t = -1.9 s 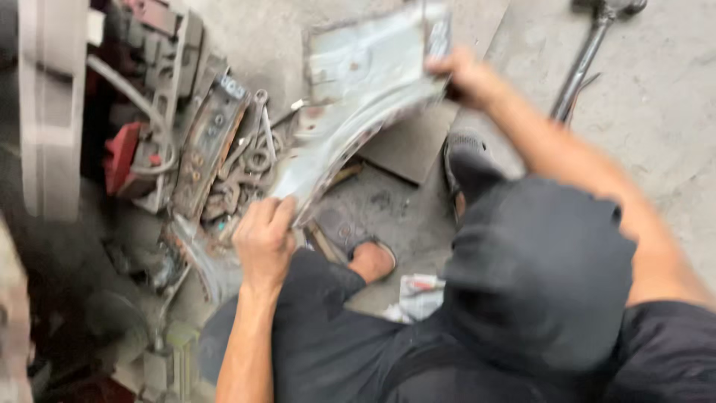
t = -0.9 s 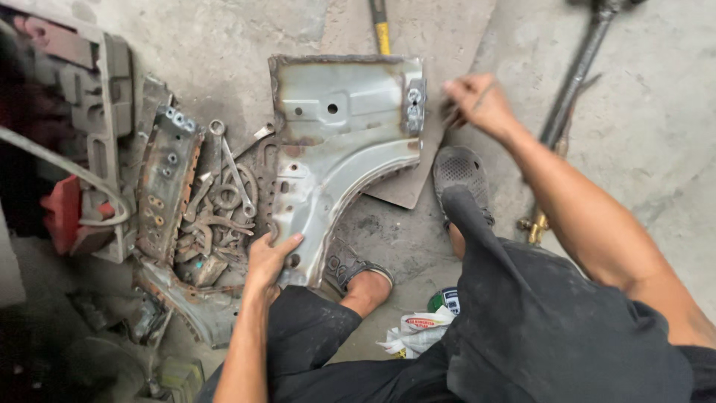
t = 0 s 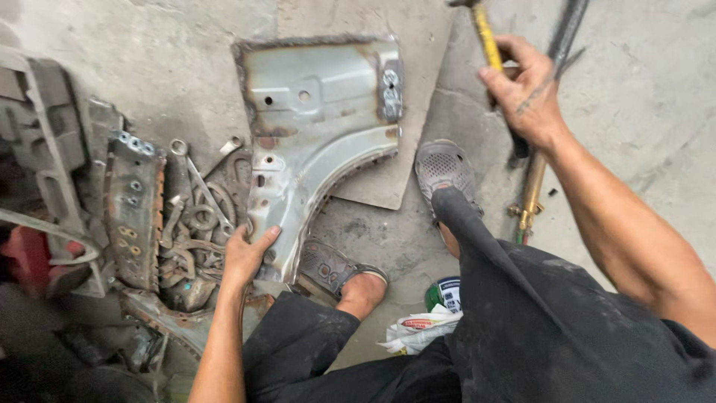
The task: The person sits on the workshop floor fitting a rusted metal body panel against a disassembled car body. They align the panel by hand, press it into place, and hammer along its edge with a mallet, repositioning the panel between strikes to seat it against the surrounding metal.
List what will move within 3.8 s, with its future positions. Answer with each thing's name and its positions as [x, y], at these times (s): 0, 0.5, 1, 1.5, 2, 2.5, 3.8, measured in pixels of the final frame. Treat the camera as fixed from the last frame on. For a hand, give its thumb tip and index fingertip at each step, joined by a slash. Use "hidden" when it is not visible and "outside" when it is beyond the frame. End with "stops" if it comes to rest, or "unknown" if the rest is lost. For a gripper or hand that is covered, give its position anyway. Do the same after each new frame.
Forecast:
yellow-handled hammer: [491, 54] [436, 46] [420, 30] [429, 58] [433, 60] [392, 40] [425, 73]
left hand: [276, 233]/[261, 228] [277, 225]/[252, 222] [272, 225]/[244, 219] stops
right hand: [487, 72]/[491, 50] [445, 70]/[438, 34] [435, 57]/[431, 20] [447, 76]/[433, 44] [450, 76]/[440, 47] [417, 53]/[402, 22] [445, 78]/[428, 53]

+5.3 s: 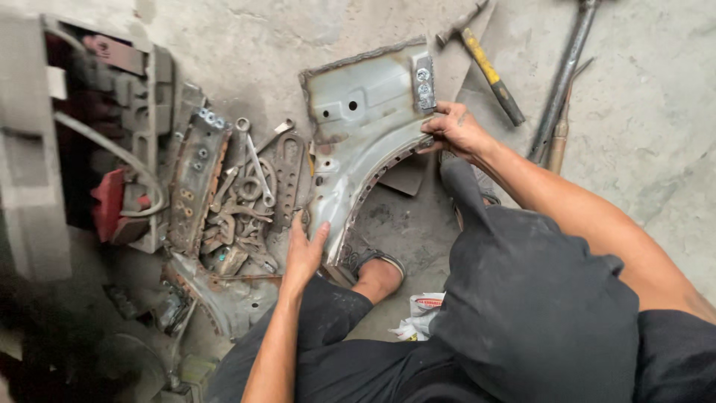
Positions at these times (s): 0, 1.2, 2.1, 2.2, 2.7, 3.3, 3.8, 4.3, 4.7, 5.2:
rusted curved metal body panel: [358, 140] [157, 226] outside outside outside outside outside outside outside outside
left hand: [327, 226]/[301, 210] [196, 326]/[186, 303] outside outside outside outside outside outside outside outside
right hand: [425, 125]/[415, 110] [212, 48]/outside outside outside outside outside outside outside outside outside

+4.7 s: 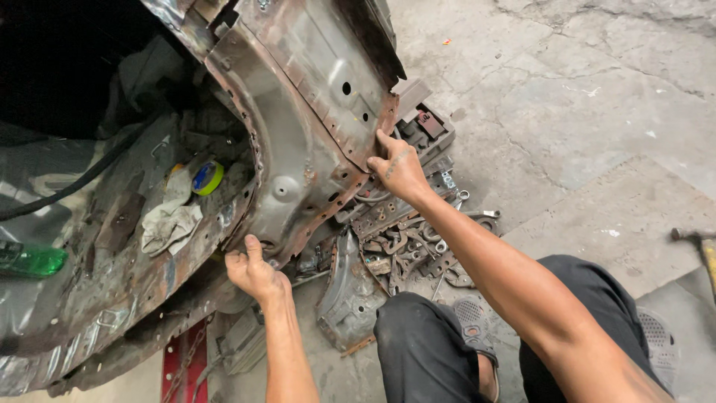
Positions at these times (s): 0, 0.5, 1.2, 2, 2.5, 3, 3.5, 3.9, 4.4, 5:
left hand: [253, 238]/[247, 241] [260, 232]/[240, 227] [257, 228]/[240, 224] [256, 227]/[240, 222] [257, 229]/[240, 224] [257, 227]/[240, 221] [259, 227]/[241, 219] [259, 229]/[246, 217] [256, 228]/[251, 216] [259, 224]/[263, 223]
right hand: [369, 160]/[380, 126] [371, 160]/[377, 131] [370, 157]/[373, 128] [370, 156]/[374, 123] [371, 155]/[375, 123] [370, 154]/[370, 127] [371, 153]/[374, 124] [373, 152]/[371, 126] [376, 147]/[374, 125] [378, 146]/[374, 126]

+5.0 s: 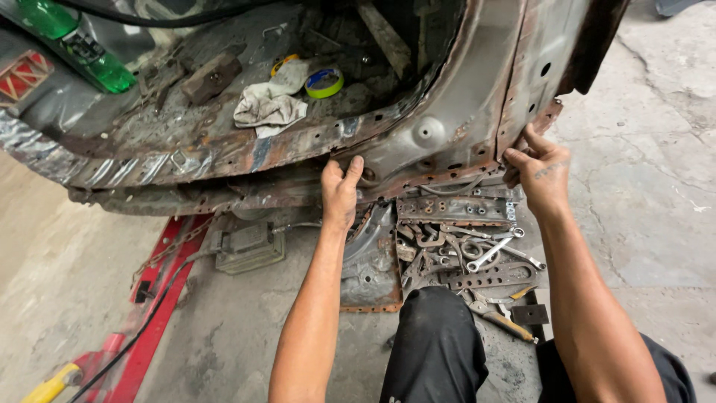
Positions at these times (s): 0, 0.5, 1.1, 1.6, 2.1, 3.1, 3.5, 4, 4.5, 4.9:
rusted curved metal body panel: [484, 76] [481, 69] [474, 72] [478, 79] [477, 77] [470, 70] [474, 68] [476, 80] [477, 77] [475, 67]
left hand: [360, 157]/[359, 158] [359, 161]/[358, 152] [354, 159]/[352, 148] [357, 166]/[353, 162] [353, 164]/[331, 180] [343, 163]/[327, 177] [353, 165]/[349, 149] [352, 160]/[351, 146] [349, 160]/[354, 153] [351, 158]/[350, 157]

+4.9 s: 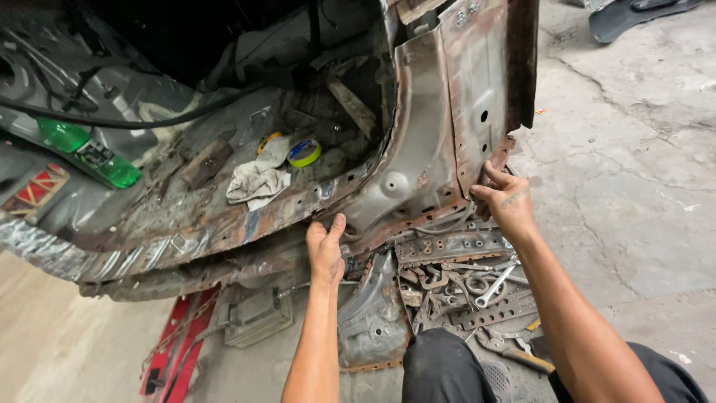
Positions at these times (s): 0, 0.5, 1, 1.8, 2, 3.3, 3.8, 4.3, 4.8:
left hand: [342, 217]/[341, 216] [339, 215]/[331, 230] [337, 218]/[330, 208] [407, 81]/[397, 84] [404, 82]/[393, 83] [401, 84]/[386, 88] [403, 85]/[388, 93] [396, 86]/[382, 94] [395, 87]/[383, 91]
right hand: [474, 187]/[480, 162] [470, 180]/[484, 165] [456, 185]/[487, 165] [454, 187]/[483, 168] [453, 186]/[481, 167] [453, 190]/[484, 166] stops

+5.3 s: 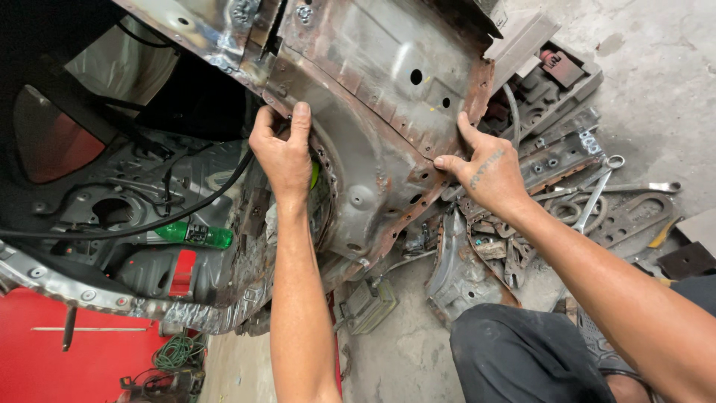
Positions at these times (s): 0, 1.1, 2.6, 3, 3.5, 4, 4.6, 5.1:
rusted curved metal body panel: [375, 115] [373, 115] [374, 116] [373, 113] [374, 115] [377, 106] [384, 100] [443, 130]
left hand: [303, 104]/[298, 112] [303, 101]/[298, 108] [302, 103]/[298, 114] [302, 101]/[299, 113] [304, 101]/[301, 112] [328, 229]/[303, 212] [348, 241]/[344, 233] [410, 283]/[409, 272]
right hand: [436, 164]/[466, 113] [436, 162]/[466, 109] [437, 163]/[466, 111] [438, 161]/[467, 109] [437, 162]/[468, 111] [439, 159]/[467, 112] [448, 152]/[470, 108] [500, 154]/[497, 116]

